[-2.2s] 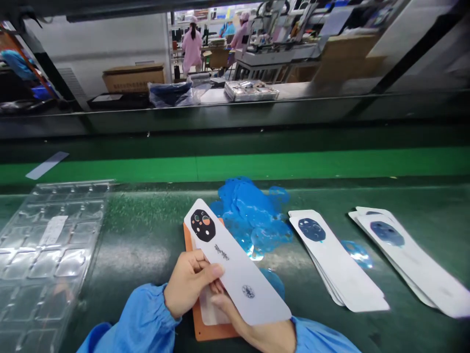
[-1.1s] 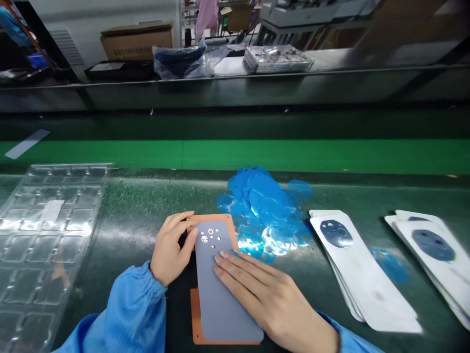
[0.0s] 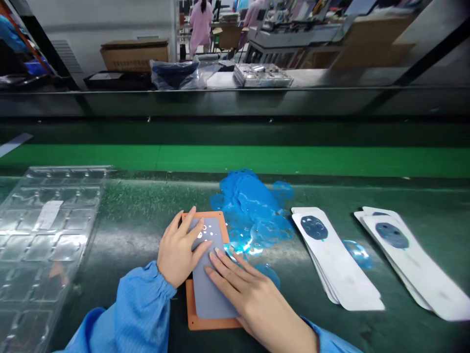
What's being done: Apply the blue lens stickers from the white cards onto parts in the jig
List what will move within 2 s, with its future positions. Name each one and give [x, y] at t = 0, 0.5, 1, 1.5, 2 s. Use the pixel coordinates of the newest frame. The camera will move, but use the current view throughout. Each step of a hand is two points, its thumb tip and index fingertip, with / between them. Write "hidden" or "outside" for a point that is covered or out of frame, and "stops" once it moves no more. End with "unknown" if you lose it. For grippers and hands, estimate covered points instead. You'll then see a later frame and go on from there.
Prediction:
grey and white phone back panel: [213, 270] [212, 269] [211, 268] [209, 256] [220, 213]
left hand: [206, 241]/[203, 223] [202, 243]/[202, 225] [195, 237]/[196, 217] [199, 247]/[197, 226] [162, 220]/[163, 205]
right hand: [226, 286]/[205, 269] [233, 299]/[210, 282] [229, 297]/[212, 280] unknown

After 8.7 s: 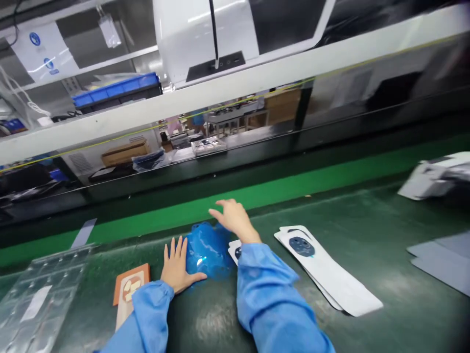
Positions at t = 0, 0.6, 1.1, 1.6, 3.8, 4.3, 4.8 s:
large bunch of blue films: [207, 251] [201, 244] [207, 256] [213, 265] outside hidden hidden
left hand: [204, 275]/[185, 239] [207, 258]/[190, 230] [214, 279]/[192, 240] [208, 297]/[193, 251] outside unknown
right hand: [210, 206]/[216, 201] [196, 235]/[201, 226] [207, 259]/[207, 242] [206, 250]/[210, 237] unknown

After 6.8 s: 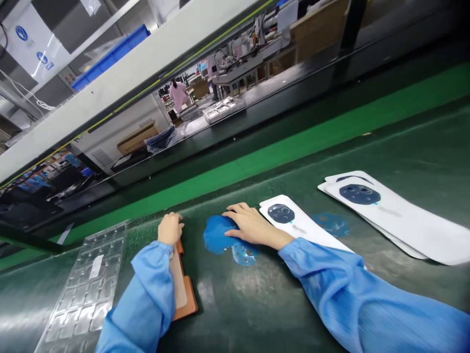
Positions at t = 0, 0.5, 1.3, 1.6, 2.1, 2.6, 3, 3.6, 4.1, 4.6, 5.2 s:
bunch of blue films: [219, 234] [217, 235] [216, 234] [218, 236] [220, 231] [217, 228] [216, 230] [220, 233] [226, 222] [226, 219] [222, 234]
left hand: [186, 224]/[188, 222] [181, 210]/[182, 212] [165, 190]/[164, 191] [214, 230]/[207, 208] [219, 251]/[212, 216] [223, 244]/[214, 217] [225, 248]/[216, 219] [225, 239]/[219, 234] [222, 231]/[219, 219] [222, 230]/[223, 213] [224, 234]/[226, 219]
right hand: [227, 232]/[222, 214] [225, 232]/[220, 218] [226, 232]/[221, 220] [228, 232]/[220, 215] [234, 246]/[231, 219] [228, 239]/[225, 222] [226, 243]/[219, 224] [230, 235]/[223, 219] [251, 211]/[243, 210] [234, 230]/[240, 216] [242, 235]/[235, 225]

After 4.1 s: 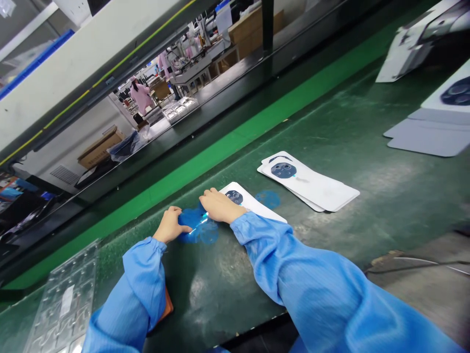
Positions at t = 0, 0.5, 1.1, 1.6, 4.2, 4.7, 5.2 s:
bunch of blue films: [194, 221] [194, 217] [192, 233] [192, 229] hidden hidden hidden
small bunch of blue films: hidden hidden hidden hidden [235, 229] [216, 234] [210, 244]
left hand: [190, 230]/[186, 219] [190, 229]/[190, 212] [191, 233]/[192, 218] [199, 247]/[186, 221] unknown
right hand: [210, 206]/[205, 206] [198, 226]/[202, 212] [205, 229]/[200, 222] [200, 223]/[200, 216] unknown

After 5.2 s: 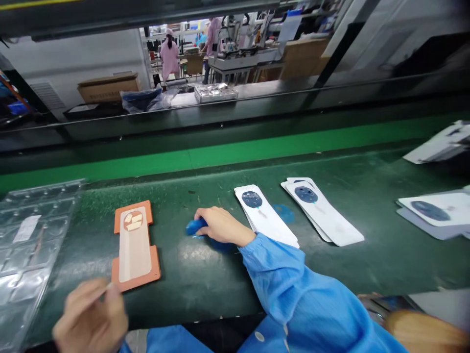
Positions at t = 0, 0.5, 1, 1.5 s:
small bunch of blue films: [195, 227] [222, 234] [217, 235] [208, 235]
left hand: [129, 274]/[121, 281] [197, 235]/[194, 224] [197, 224]/[193, 223] [217, 241]/[212, 219]
right hand: [199, 232]/[196, 220] [225, 247]/[215, 212] [224, 239]/[214, 220] [222, 240]/[216, 221]

